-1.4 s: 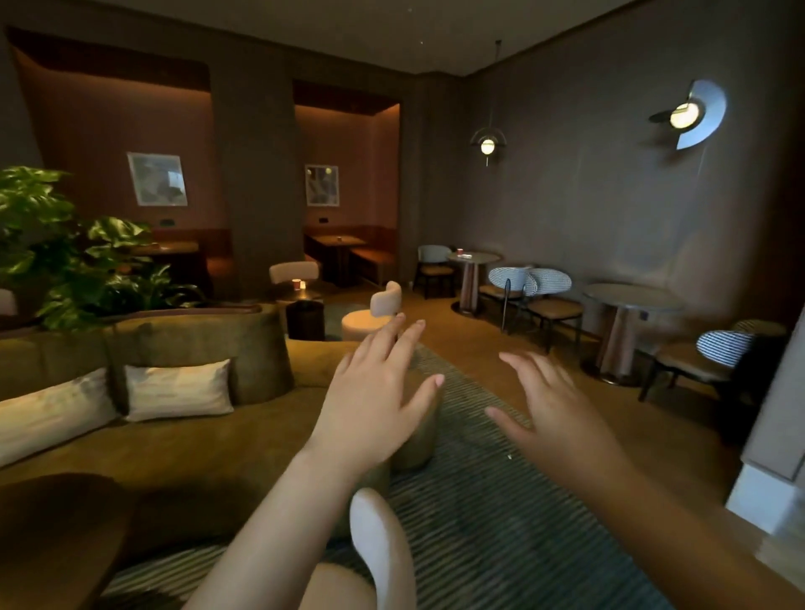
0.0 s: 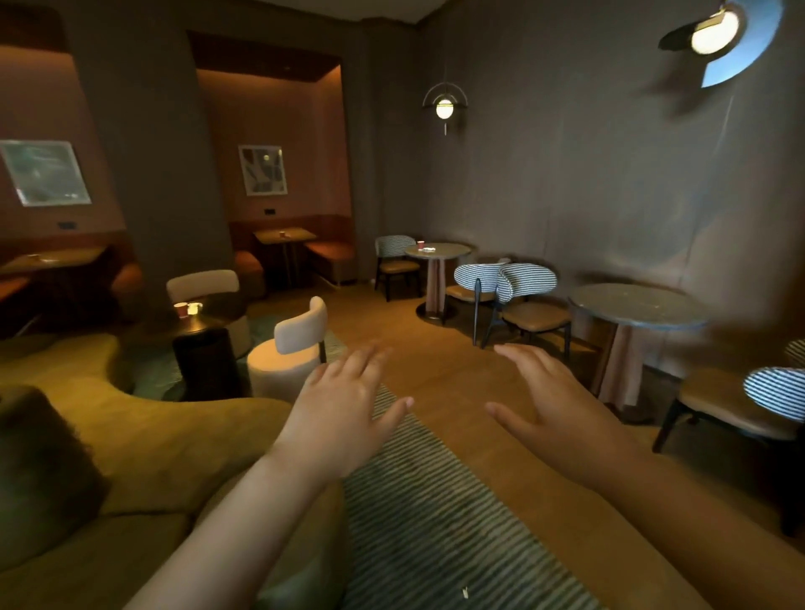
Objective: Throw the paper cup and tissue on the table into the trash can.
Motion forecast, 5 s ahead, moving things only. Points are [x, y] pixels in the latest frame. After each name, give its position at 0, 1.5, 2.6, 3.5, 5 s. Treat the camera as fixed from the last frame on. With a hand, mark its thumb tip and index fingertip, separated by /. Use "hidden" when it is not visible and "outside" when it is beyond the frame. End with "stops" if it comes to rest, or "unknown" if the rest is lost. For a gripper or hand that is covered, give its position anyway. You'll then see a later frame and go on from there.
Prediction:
left hand: [414, 392]/[394, 335] [379, 252]/[373, 244] [341, 236]/[337, 235] [271, 244]/[264, 244] [193, 295]/[185, 296]
right hand: [481, 402]/[489, 338] [388, 254]/[385, 246] [349, 232]/[347, 229] [277, 240]/[271, 240] [205, 299]/[196, 302]

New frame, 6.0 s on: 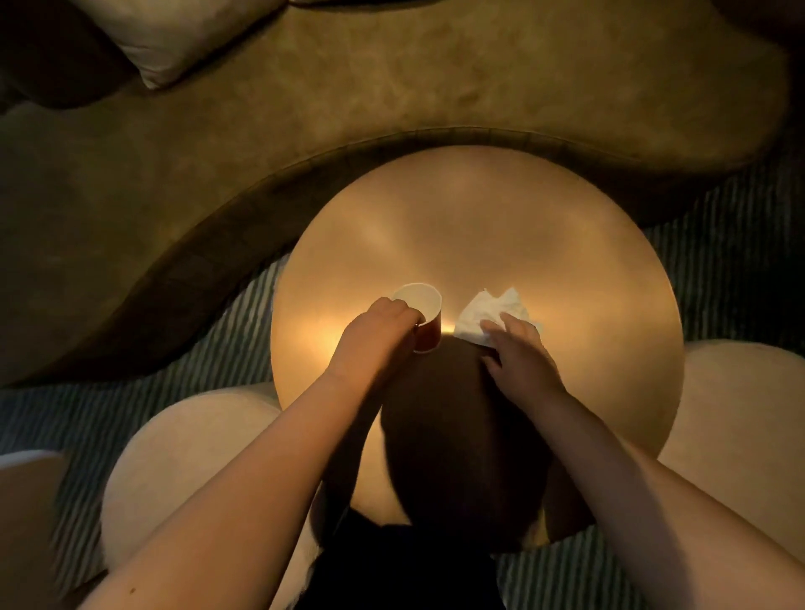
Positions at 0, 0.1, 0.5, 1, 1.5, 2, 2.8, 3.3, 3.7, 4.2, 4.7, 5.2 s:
red paper cup: [419, 316] [410, 324] [378, 365] outside hidden hidden hidden hidden outside outside outside outside
crumpled white tissue: [492, 314] [483, 322] [473, 368] outside hidden hidden hidden hidden outside outside outside outside
left hand: [412, 333]/[419, 315] [401, 343]/[410, 323] [372, 400]/[374, 374] outside unknown
right hand: [485, 351]/[484, 319] [486, 352]/[481, 325] [486, 380]/[480, 368] outside unknown

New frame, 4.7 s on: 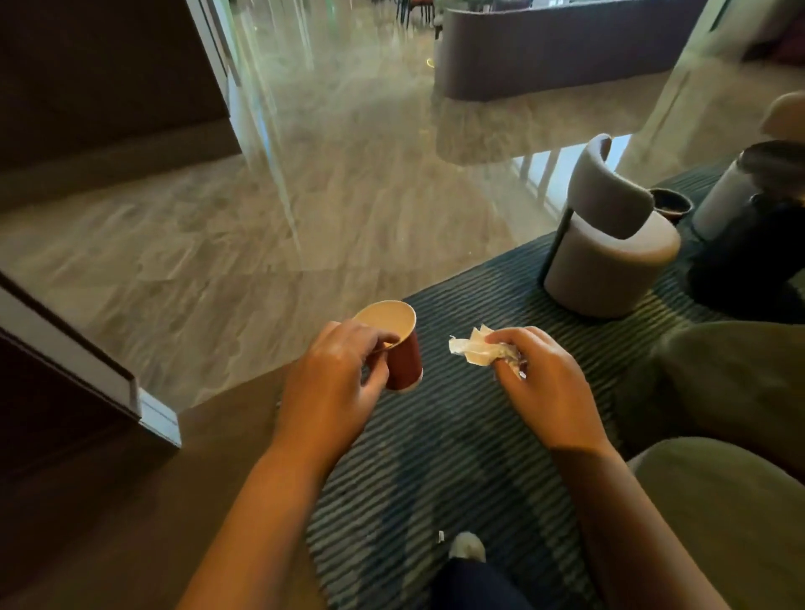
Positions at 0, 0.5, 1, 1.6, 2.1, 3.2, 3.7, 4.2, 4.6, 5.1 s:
red paper cup: [394, 342] [433, 129] [419, 68] [513, 39] [557, 30] [689, 44] [702, 104] [701, 128] hidden hidden
crumpled white tissue: [481, 348] [499, 199] [474, 136] [553, 100] [591, 81] [698, 123] [671, 187] [667, 204] stops
left hand: [383, 365]/[393, 338] [424, 154]/[429, 142] [412, 95]/[418, 83] [508, 44]/[513, 40] [553, 30]/[557, 26] [677, 62]/[682, 63] [678, 134]/[682, 137] [679, 156]/[690, 158] [729, 95]/[746, 96] outside
right hand: [496, 358]/[486, 339] [495, 168]/[497, 168] [464, 104]/[467, 99] [547, 65]/[549, 57] [586, 48]/[588, 43] [699, 82]/[706, 78] [687, 150]/[688, 149] [681, 164]/[688, 170] [730, 102]/[745, 104] outside

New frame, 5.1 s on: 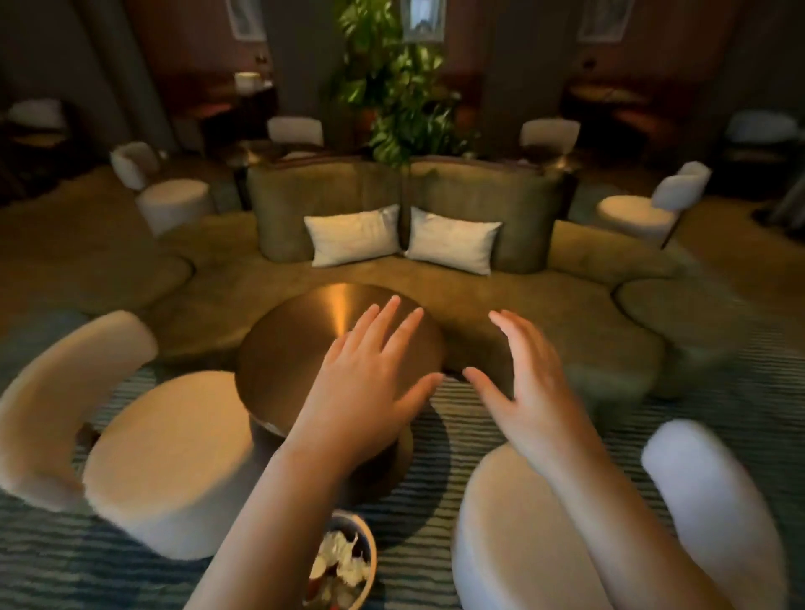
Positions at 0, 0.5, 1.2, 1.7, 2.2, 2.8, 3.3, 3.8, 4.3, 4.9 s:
left hand: [440, 373]/[422, 299] outside outside outside outside outside outside outside outside outside
right hand: [469, 369]/[487, 307] outside outside outside outside outside outside outside outside outside

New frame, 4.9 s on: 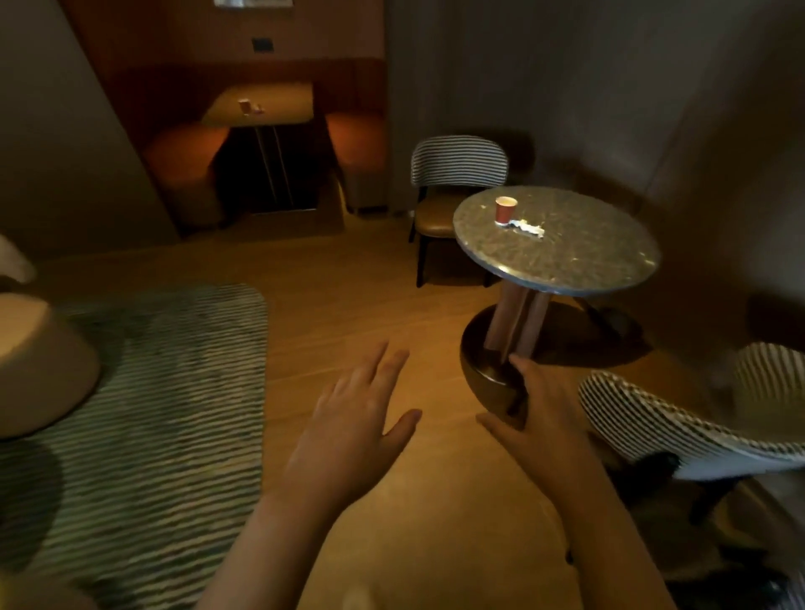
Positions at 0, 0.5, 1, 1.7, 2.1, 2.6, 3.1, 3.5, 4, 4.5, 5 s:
red paper cup: [504, 210] [504, 210] [504, 210] [505, 208] [513, 199] [569, 175] [568, 258] [532, 426] outside hidden hidden
twisted white tissue: [527, 228] [527, 228] [527, 228] [524, 224] [528, 215] [582, 185] [548, 277] [453, 454] outside hidden hidden
left hand: [423, 405]/[405, 331] [476, 213]/[476, 179] [513, 166]/[514, 143] [504, 206]/[510, 207] [509, 196]/[514, 196] [556, 175]/[565, 172] [547, 254]/[558, 252] [515, 400]/[521, 411] outside unknown
right hand: [475, 410]/[509, 346] [506, 238]/[528, 216] [537, 202]/[553, 195] [523, 228]/[528, 226] [530, 220]/[531, 219] [571, 194]/[579, 189] [521, 284]/[532, 277] [440, 437]/[445, 451] outside unknown

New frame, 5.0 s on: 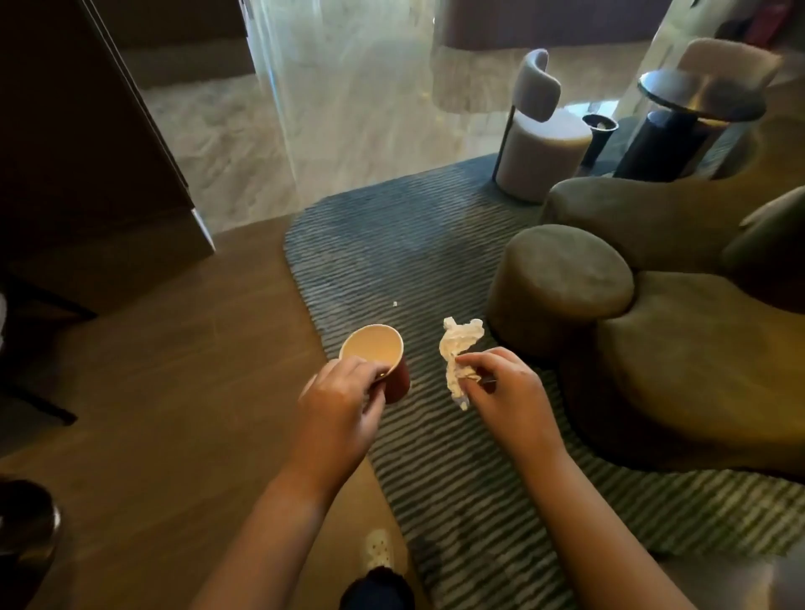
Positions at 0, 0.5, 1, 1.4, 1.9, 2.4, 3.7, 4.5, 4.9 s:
red paper cup: [377, 360] [426, 172] [427, 82] [418, 43] [455, 8] outside outside outside [616, 26]
twisted white tissue: [459, 352] [479, 195] [460, 104] [444, 57] [482, 24] [497, 13] outside [595, 12] [615, 42]
left hand: [380, 397]/[388, 373] [426, 198]/[430, 185] [425, 104]/[429, 94] [415, 59]/[418, 53] [452, 22]/[455, 17] [474, 9]/[477, 6] outside outside [611, 30]/[613, 33]
right hand: [458, 379]/[454, 355] [478, 198]/[479, 189] [461, 104]/[460, 99] [443, 60]/[446, 55] [481, 25]/[483, 23] [497, 14]/[497, 12] outside [594, 14]/[596, 11] [616, 43]/[616, 43]

